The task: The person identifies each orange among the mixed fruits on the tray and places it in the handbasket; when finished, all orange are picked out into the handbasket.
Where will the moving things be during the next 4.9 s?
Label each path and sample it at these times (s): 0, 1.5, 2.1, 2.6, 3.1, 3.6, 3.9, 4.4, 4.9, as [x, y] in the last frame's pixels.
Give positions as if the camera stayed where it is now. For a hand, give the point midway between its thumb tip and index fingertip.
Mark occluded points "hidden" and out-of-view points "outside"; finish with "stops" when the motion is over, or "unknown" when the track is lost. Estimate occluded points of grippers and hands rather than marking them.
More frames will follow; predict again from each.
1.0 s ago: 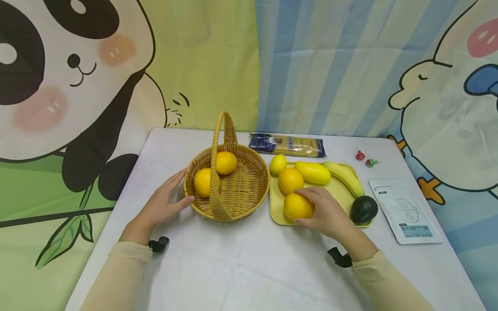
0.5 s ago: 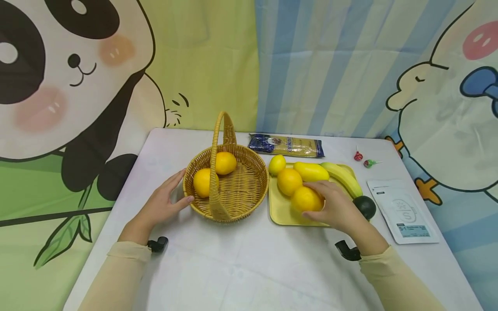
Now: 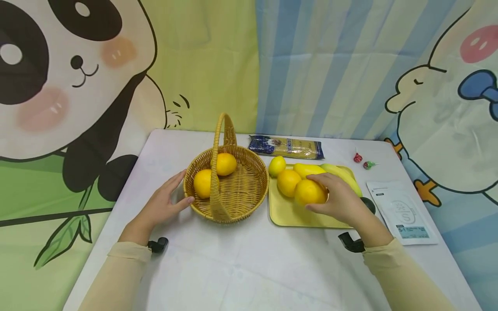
orange: [310, 194] [281, 166] [265, 162] [245, 161] [233, 168] [229, 173] [227, 175] [226, 180] [226, 182]
right hand: [305, 193] [276, 166] [260, 162] [238, 163] [229, 168] [225, 174] [223, 176] [222, 183] [223, 185]

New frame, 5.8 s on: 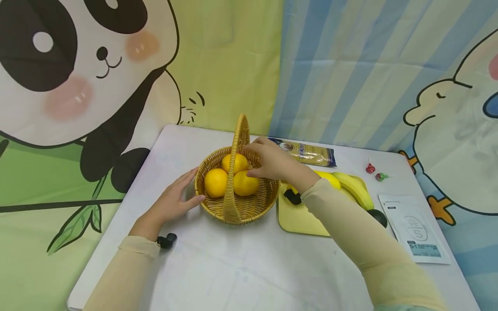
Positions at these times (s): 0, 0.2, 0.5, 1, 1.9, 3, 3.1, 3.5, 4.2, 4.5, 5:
orange: [304, 187] [304, 187] [304, 187] [304, 187] [304, 187] [306, 188] [306, 188] [306, 187] [308, 193] [312, 195] [315, 195]
right hand: [242, 162] [250, 149] [263, 140] [286, 137] [304, 157] [296, 182] [295, 183] [294, 185] [297, 192] [301, 192] [303, 191]

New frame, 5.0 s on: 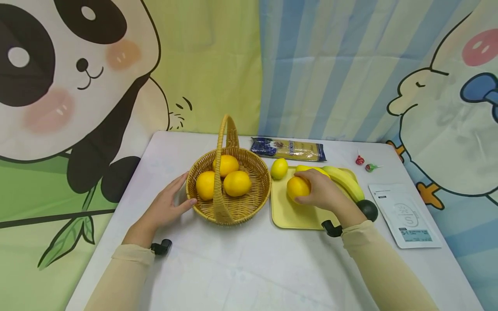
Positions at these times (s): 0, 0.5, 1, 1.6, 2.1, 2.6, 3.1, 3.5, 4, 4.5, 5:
orange: [299, 189] [301, 185] [300, 178] [291, 167] [277, 162] [257, 156] [237, 157] [226, 161] [217, 164] stops
right hand: [294, 187] [296, 184] [294, 177] [285, 166] [271, 160] [251, 156] [232, 157] [223, 161] [214, 165] [212, 168] [211, 168]

